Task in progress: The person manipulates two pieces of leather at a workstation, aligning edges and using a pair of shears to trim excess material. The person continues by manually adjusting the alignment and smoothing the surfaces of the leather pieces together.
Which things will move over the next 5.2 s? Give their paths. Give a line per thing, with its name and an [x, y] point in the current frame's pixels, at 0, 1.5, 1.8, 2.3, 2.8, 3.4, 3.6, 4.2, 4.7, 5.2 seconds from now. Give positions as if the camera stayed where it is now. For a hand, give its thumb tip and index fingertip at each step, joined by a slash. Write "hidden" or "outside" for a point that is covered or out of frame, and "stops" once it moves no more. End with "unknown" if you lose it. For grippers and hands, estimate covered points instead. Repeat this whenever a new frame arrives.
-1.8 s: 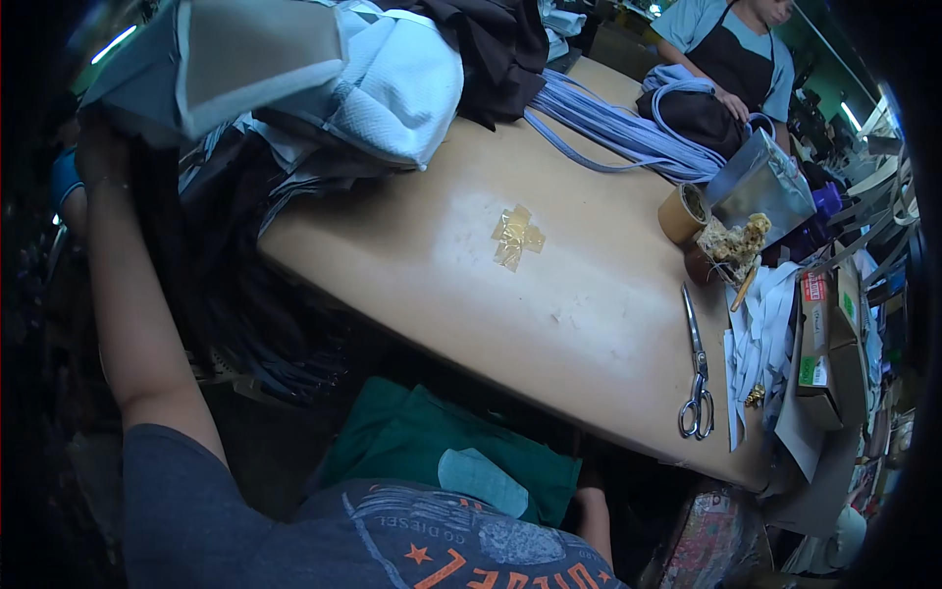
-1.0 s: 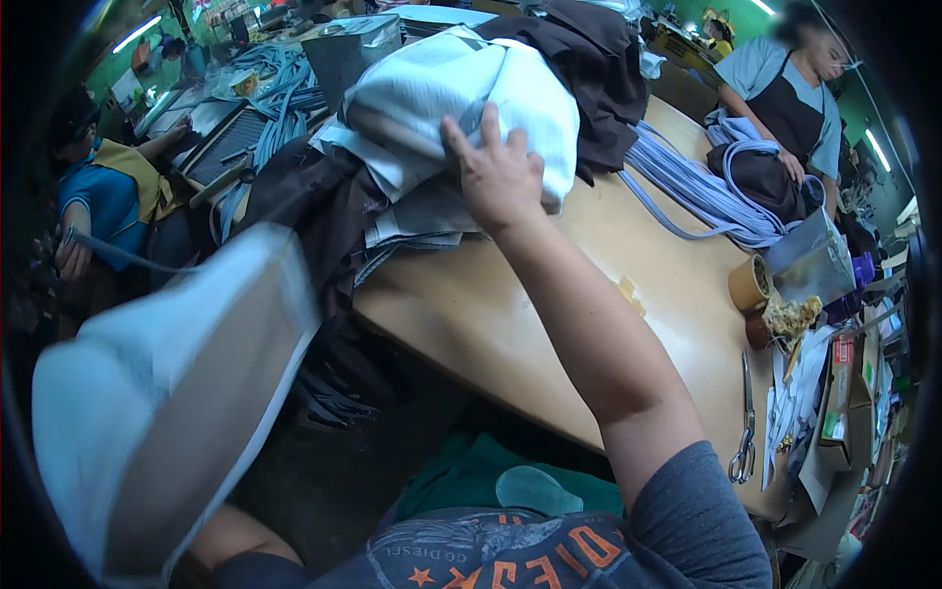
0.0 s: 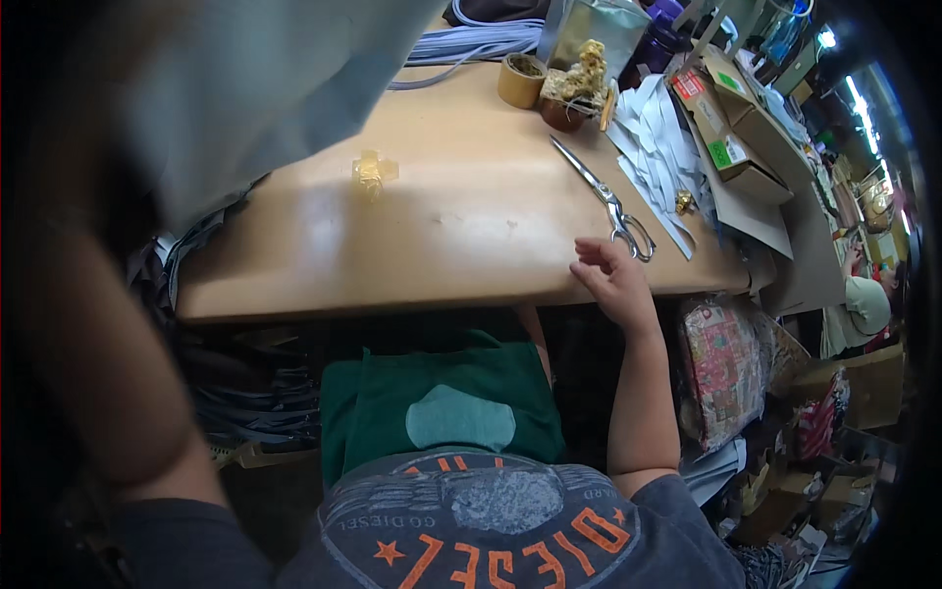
white textured leather bag with dark brown lining: [243, 96] [414, 258] [429, 223] [418, 236] [416, 243] [424, 230] [418, 232] [425, 236] [415, 217] [427, 172]
left hand: [301, 21]/[253, 21] [418, 349]/[420, 349] [470, 337]/[448, 321] [457, 362]/[460, 354] [452, 323]/[444, 357] [439, 338]/[427, 302] [447, 297]/[448, 309] [447, 284]/[463, 276] [337, 230]/[383, 224] [323, 241]/[318, 207]
right hand: [575, 266]/[579, 244] [446, 345]/[436, 337] [463, 267]/[465, 259] [478, 319]/[468, 294] [477, 330]/[467, 310] [468, 352]/[457, 328] [443, 369]/[425, 349] [416, 380]/[404, 367] [569, 199]/[580, 175] [602, 146]/[607, 136]

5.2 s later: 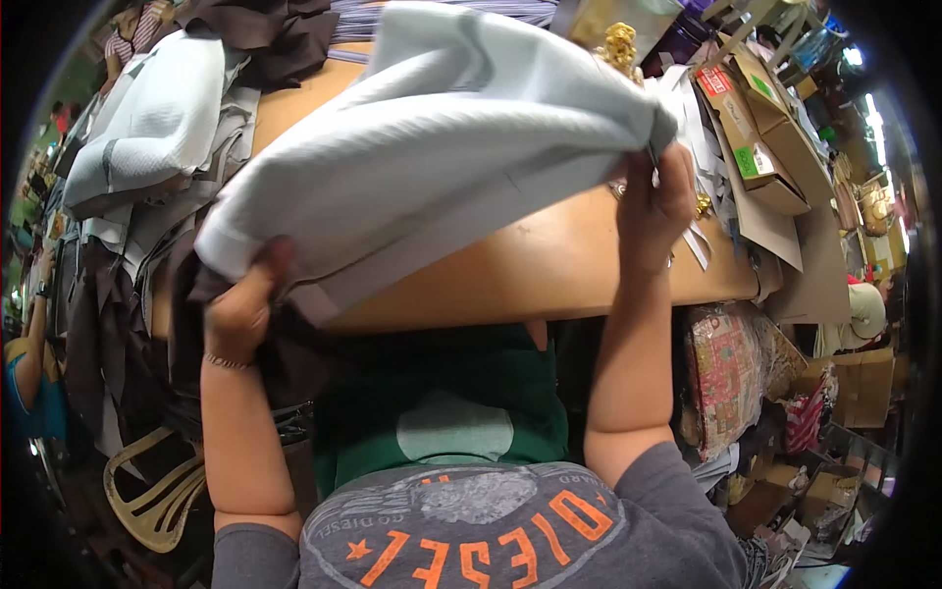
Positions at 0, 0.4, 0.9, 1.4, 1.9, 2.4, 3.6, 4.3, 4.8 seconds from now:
white textured leather bag with dark brown lining: [412, 177] [413, 223] [385, 225] [382, 215] [381, 220] [382, 223] [387, 227] stops
left hand: [289, 265]/[279, 224] [373, 247]/[391, 252] [361, 264]/[377, 264] [363, 259]/[378, 268] [364, 263]/[379, 265] [360, 259]/[378, 262] [361, 253]/[375, 259] [377, 275]/[379, 282] [373, 267]/[371, 299]
right hand: [627, 144]/[636, 133] [544, 277]/[556, 252] [420, 262]/[428, 252] [403, 263]/[405, 260] [383, 285]/[394, 276] [385, 277]/[406, 262] [403, 298]/[382, 278] [407, 303]/[389, 285] [410, 313]/[389, 286]

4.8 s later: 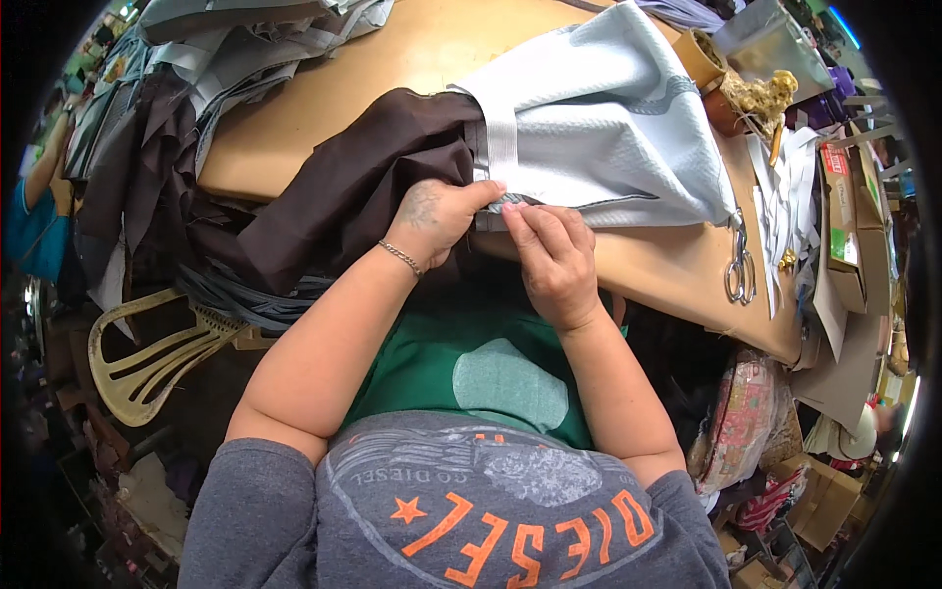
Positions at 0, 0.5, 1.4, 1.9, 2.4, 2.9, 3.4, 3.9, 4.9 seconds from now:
white textured leather bag with dark brown lining: [530, 144] [533, 143] [532, 147] [538, 143] [532, 150] [545, 149] [562, 141] [524, 142] [522, 152]
left hand: [493, 181]/[476, 214] [499, 192]/[498, 202] [526, 214]/[519, 182] [541, 213]/[524, 216] [501, 237]/[503, 203] [525, 231]/[516, 183] [527, 207]/[512, 160] [488, 172]/[462, 151] [507, 187]/[479, 195]
right hand: [520, 243]/[512, 206] [525, 240]/[516, 206] [537, 204]/[553, 206] [538, 200]/[556, 206] [534, 206]/[552, 210] [537, 200]/[555, 207] [599, 194]/[607, 196] [621, 170]/[627, 171] [560, 223]/[558, 217]

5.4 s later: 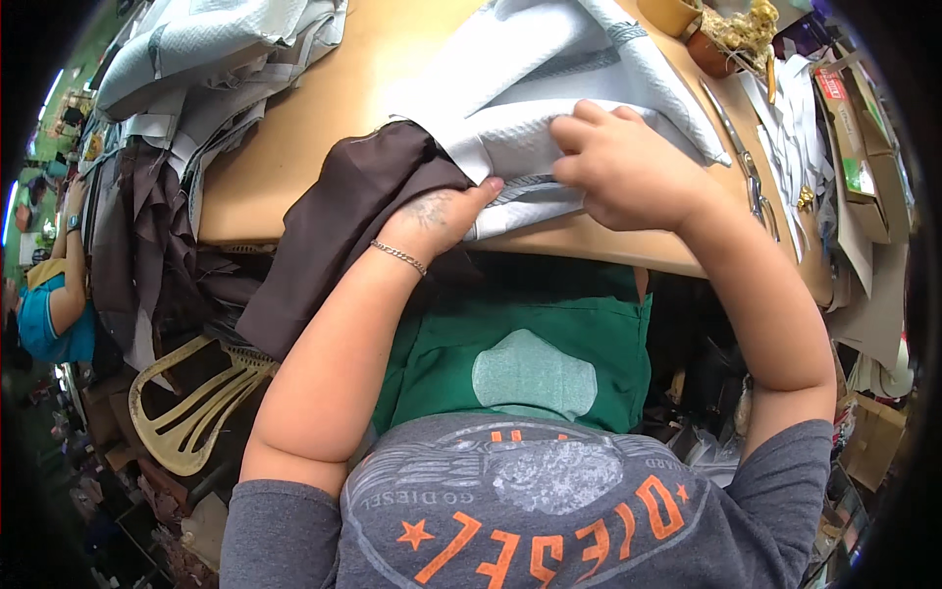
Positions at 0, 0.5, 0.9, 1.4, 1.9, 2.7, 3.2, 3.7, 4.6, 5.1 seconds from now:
white textured leather bag with dark brown lining: [508, 125] [511, 124] [505, 126] [509, 139] [504, 139] [508, 134] [557, 131] [564, 114] [563, 117] [536, 144]
left hand: [502, 180]/[477, 178] [502, 181]/[477, 192] [495, 204]/[464, 171] [482, 206]/[459, 174] [480, 211]/[455, 179] [473, 209]/[450, 176] [575, 172]/[550, 168] [598, 174]/[560, 138] [603, 181]/[589, 170] [592, 231]/[571, 202]
right hand: [584, 193]/[586, 188] [552, 198]/[567, 194] [549, 219]/[537, 197] [535, 235]/[531, 209] [600, 202]/[610, 186] [593, 206]/[587, 189] [629, 178]/[610, 166] [625, 176]/[607, 158] [631, 154]/[615, 149] [646, 141]/[629, 139]

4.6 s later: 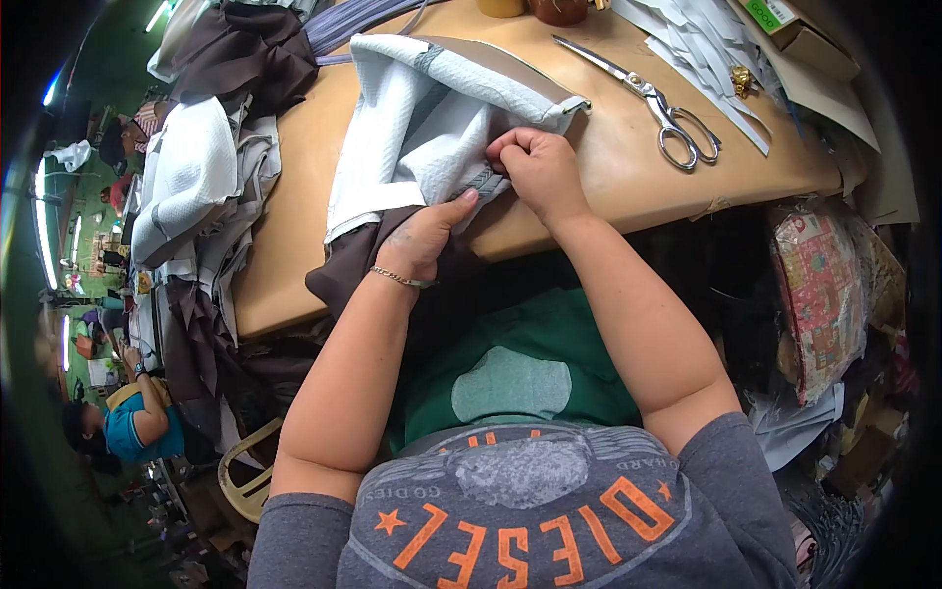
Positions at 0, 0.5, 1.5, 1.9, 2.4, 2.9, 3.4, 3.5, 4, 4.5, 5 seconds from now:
white textured leather bag with dark brown lining: [424, 159] [409, 193] [398, 228] [403, 242] [330, 223] [386, 207] [372, 198] [367, 208] [367, 218] [350, 211] [363, 211]
left hand: [475, 192]/[476, 186] [461, 243]/[463, 222] [441, 333]/[433, 298] [283, 346]/[289, 344] [185, 381]/[176, 323] [463, 285]/[450, 224] [366, 263]/[365, 236] [400, 276]/[414, 243] [441, 337]/[431, 324] [429, 320]/[417, 320] [499, 361]/[497, 364]
right hand: [505, 151]/[490, 156] [515, 132]/[503, 138] [511, 122]/[498, 128] [405, 146]/[451, 117] [353, 99]/[341, 95] [473, 221]/[466, 218] [479, 194]/[484, 192] [478, 264]/[480, 255] [446, 295]/[441, 286] [448, 308]/[444, 280] [454, 286]/[438, 278]

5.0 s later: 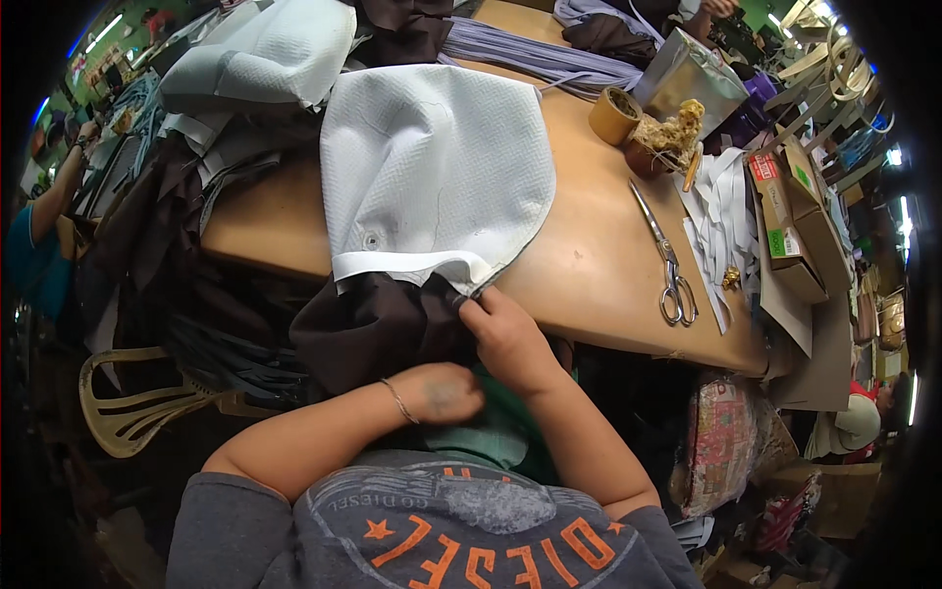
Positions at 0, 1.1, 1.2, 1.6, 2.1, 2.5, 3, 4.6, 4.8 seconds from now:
white textured leather bag with dark brown lining: [427, 214] [436, 194] [432, 189] [421, 205] [397, 227] [468, 143] [505, 213] [477, 193] [475, 196]
left hand: [474, 403]/[465, 404] [477, 332]/[471, 277] [457, 321]/[438, 277] [407, 242]/[430, 250] [355, 281]/[375, 254] [283, 234]/[259, 166] [448, 209]/[463, 224] [433, 212]/[465, 224] [429, 209]/[459, 223]
right hand: [473, 323]/[463, 309] [444, 324]/[450, 306] [437, 323]/[439, 301] [413, 363]/[403, 315] [531, 191]/[538, 165] [683, 162]/[691, 155] [623, 280]/[632, 268] [467, 248]/[465, 239] [455, 251]/[448, 238]

